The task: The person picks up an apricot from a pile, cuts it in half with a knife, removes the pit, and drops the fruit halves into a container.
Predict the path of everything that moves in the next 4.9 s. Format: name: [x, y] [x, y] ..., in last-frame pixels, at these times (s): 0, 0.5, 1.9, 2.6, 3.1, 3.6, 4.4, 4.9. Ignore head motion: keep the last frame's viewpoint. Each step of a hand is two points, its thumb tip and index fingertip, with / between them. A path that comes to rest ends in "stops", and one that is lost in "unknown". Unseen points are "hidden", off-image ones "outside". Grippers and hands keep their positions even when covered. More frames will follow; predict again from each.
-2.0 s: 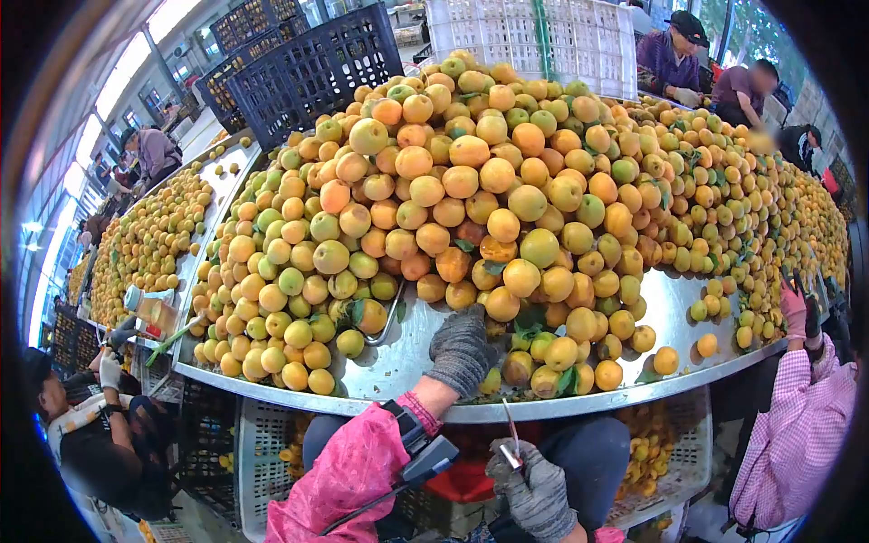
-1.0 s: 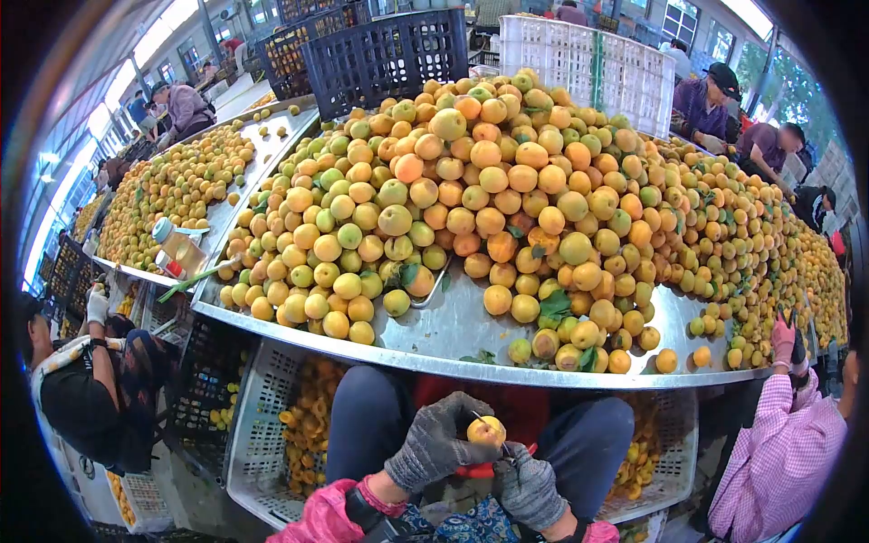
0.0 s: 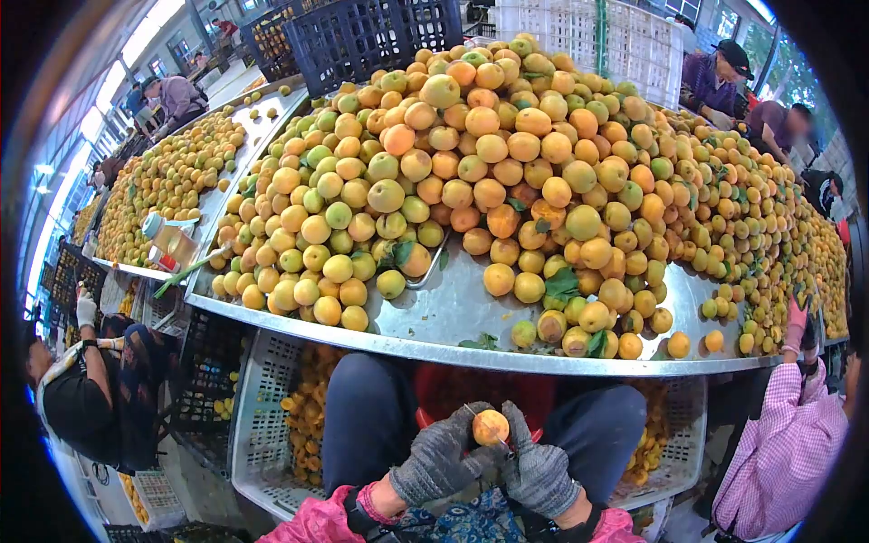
curved pitting knife: [504, 444] [491, 455] [497, 435] [523, 429] [478, 469] [435, 463] [569, 388] [528, 415]
small orange apricot: [490, 428] [476, 444] [460, 460] [462, 467] [411, 444] [285, 453] hidden hidden
yellow-orange apricot with a leaf: [498, 280] [498, 280] [498, 280] [498, 280] [498, 280] [498, 280] [496, 284] [505, 390]
left hand: [503, 454]/[487, 412] [486, 461]/[481, 440] [476, 477]/[482, 465] [462, 445]/[492, 468] [383, 424]/[430, 432] [264, 449]/[290, 429] [501, 298]/[487, 274] [499, 399]/[509, 371]
right hand: [496, 457]/[510, 406] [487, 469]/[492, 422] [478, 455]/[480, 441] [497, 454]/[490, 452] [453, 477]/[454, 454] [422, 479]/[426, 453] [562, 401]/[548, 390] [516, 433]/[515, 414]

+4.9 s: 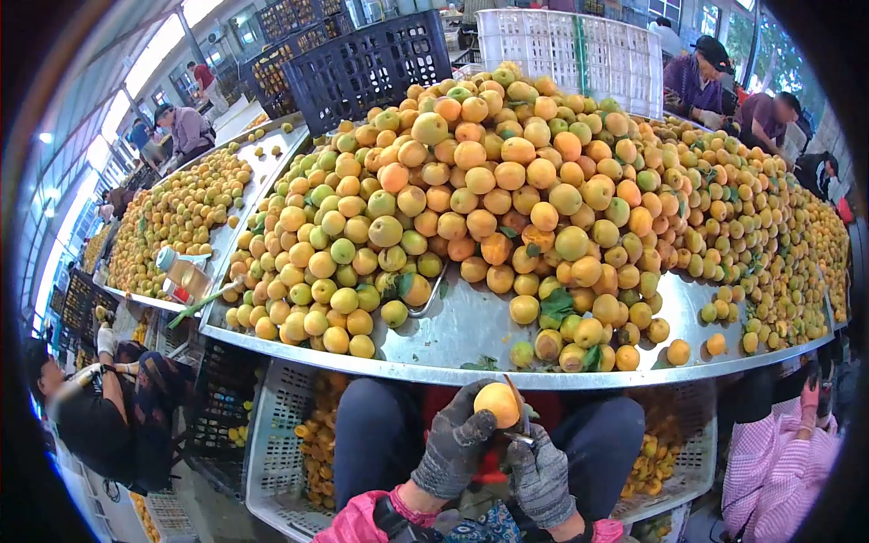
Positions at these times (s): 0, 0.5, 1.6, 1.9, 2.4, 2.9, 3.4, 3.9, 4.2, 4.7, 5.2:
curved pitting knife: [523, 428] [526, 468] [524, 451] [512, 449] [499, 454] [500, 452] [468, 451] [468, 451] [468, 455] [479, 459] [506, 443]
yellow-orange apricot with a leaf: [497, 405] [503, 452] [505, 436] [497, 438] [486, 445] [480, 439] [472, 458] [474, 452] [476, 455] [468, 451] [465, 455]
left hand: [488, 411]/[502, 387] [509, 473]/[503, 422] [515, 461]/[508, 421] [511, 461]/[492, 416] [500, 462]/[491, 427] [483, 466]/[486, 438] [465, 460]/[479, 446] [488, 468]/[476, 435] [491, 469]/[477, 437] [475, 462]/[473, 434] [458, 472]/[469, 445]
right hand: [511, 445]/[512, 428] [505, 476]/[511, 449] [506, 464]/[525, 416] [499, 468]/[520, 413] [498, 470]/[499, 422] [489, 464]/[495, 413] [481, 485]/[490, 433] [473, 484]/[495, 424] [485, 482]/[493, 433] [474, 474]/[478, 432] [493, 457]/[485, 455]

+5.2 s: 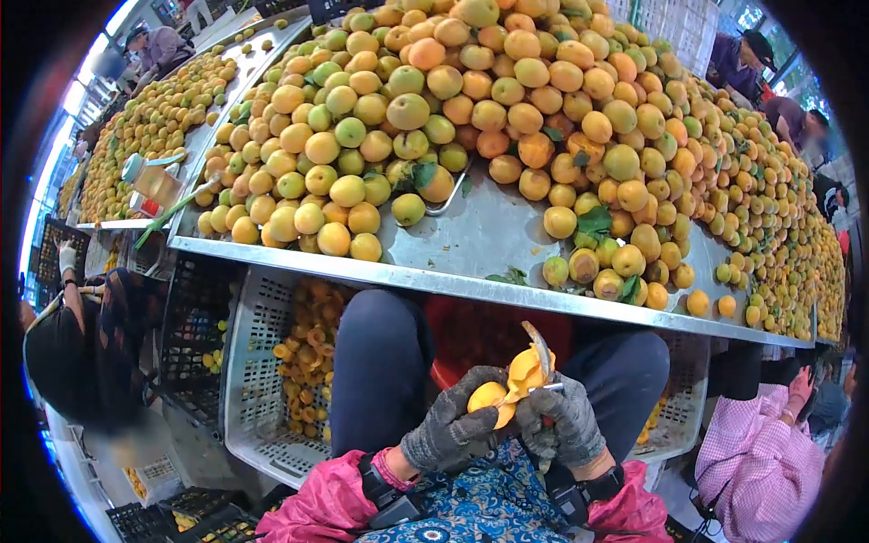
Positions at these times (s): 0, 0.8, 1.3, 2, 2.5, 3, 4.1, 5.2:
curved pitting knife: [547, 377] [462, 340] [478, 339] [569, 278] [545, 344] [519, 368] [642, 305] [597, 377]
yellow-orange apricot with a leaf: [504, 391] [428, 427] [453, 441] [509, 405] [469, 363] [409, 395] hidden hidden
yellow apricot: [559, 221] [559, 221] [559, 221] [559, 221] [559, 221] [559, 221] [568, 233] [592, 355]
left hand: [500, 414]/[506, 378] [404, 406]/[444, 413] [441, 400]/[474, 408] [509, 373]/[527, 389] [457, 326]/[509, 347] [392, 383]/[425, 366] [586, 241]/[566, 227] [606, 370]/[590, 323]
right hand: [536, 394]/[518, 389] [423, 360]/[433, 340] [447, 339]/[431, 339] [565, 278]/[538, 296] [519, 357]/[513, 335] [492, 394]/[484, 372] [638, 312]/[616, 304] [587, 389]/[580, 356]

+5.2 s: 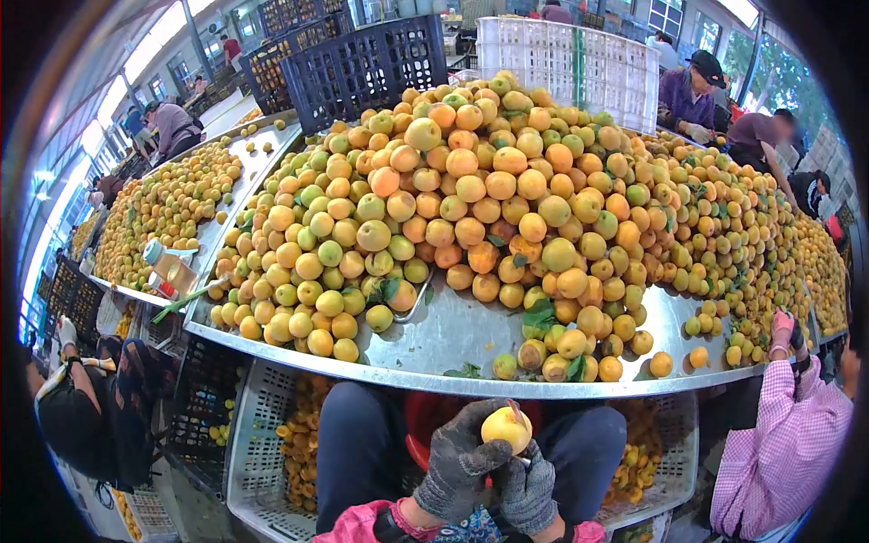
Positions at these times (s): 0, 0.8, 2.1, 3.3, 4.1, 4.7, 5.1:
curved pitting knife: [521, 448] [506, 448] [472, 458] [381, 399] [486, 387] [507, 393] [481, 395]
yellow apricot: [506, 430] [489, 435] [462, 451] [403, 485] [432, 491] [450, 495] [456, 492]
left hand: [506, 441]/[506, 405] [474, 454]/[493, 407] [474, 468]/[467, 434] [383, 455]/[415, 469] [415, 450]/[453, 466] [449, 470]/[467, 471] [471, 492]/[473, 463]
right hand: [507, 458]/[509, 432] [497, 458]/[503, 424] [468, 474]/[469, 427] [355, 405]/[356, 387] [486, 380]/[458, 381] [497, 391]/[470, 401] [473, 405]/[454, 420]

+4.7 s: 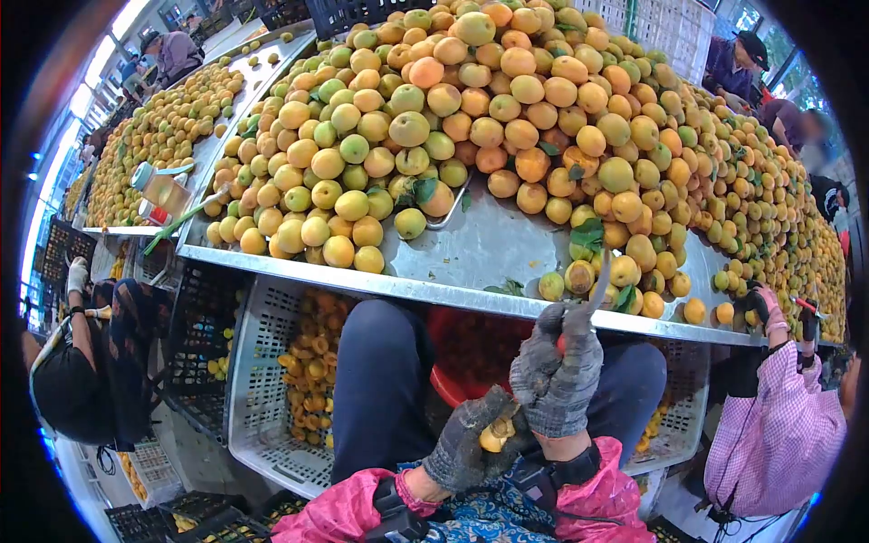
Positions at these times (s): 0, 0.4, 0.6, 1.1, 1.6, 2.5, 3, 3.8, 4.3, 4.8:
curved pitting knife: [587, 315] [556, 317] [555, 315] [558, 311] [555, 306] [537, 366] [549, 373] [620, 334] [612, 339] [611, 337]
yellow apricot: [496, 436] [498, 431] [499, 434] [499, 419] [498, 419] [462, 383] [283, 399] hidden hidden hidden
yellow apricot with a red blush: [531, 198] [531, 198] [531, 198] [531, 198] [531, 198] [531, 198] [531, 198] [531, 198] [557, 237] [580, 286]
left hand: [500, 406]/[515, 407] [517, 432]/[519, 397] [495, 397]/[526, 405] [486, 382]/[516, 393] [481, 378]/[518, 389] [446, 343]/[497, 347] [279, 376]/[298, 365] [538, 222]/[519, 199] [561, 254]/[550, 210] [596, 310]/[582, 281]
right hand: [578, 312]/[539, 323] [551, 328]/[518, 346] [556, 323]/[521, 345] [551, 314]/[526, 334] [549, 311]/[528, 337] [501, 382]/[505, 361] [523, 396]/[521, 384] [611, 337]/[589, 340] [597, 347]/[580, 350] [586, 346]/[597, 320]

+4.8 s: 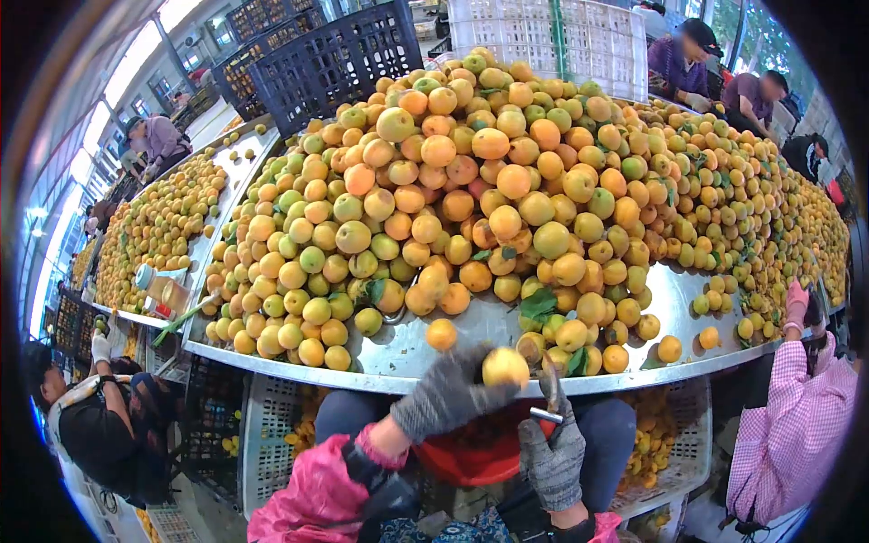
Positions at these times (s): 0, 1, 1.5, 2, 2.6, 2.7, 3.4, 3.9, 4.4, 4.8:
curved pitting knife: [550, 409] [491, 472] [485, 475] [496, 466] [460, 452] [451, 446] [475, 500] [467, 486] [499, 457] [393, 448]
yellow apricot with a red blush: [505, 369] [448, 464] [450, 472] [475, 453] [458, 459] [453, 459] [448, 494] [452, 468] [457, 464] [441, 478]
left hand: [517, 392]/[510, 363] [454, 475]/[458, 446] [463, 494]/[457, 454] [461, 482]/[447, 426] [478, 479]/[447, 439] [473, 479]/[448, 440] [450, 496]/[463, 472] [450, 473]/[441, 441] [436, 468]/[450, 449] [377, 450]/[425, 446]
right hand: [521, 422]/[536, 394] [477, 485]/[483, 467] [479, 495]/[485, 480] [482, 482]/[492, 444] [465, 489]/[481, 437] [463, 489]/[478, 437] [447, 514]/[451, 465] [443, 483]/[457, 451] [485, 454]/[465, 454] [367, 454]/[376, 443]

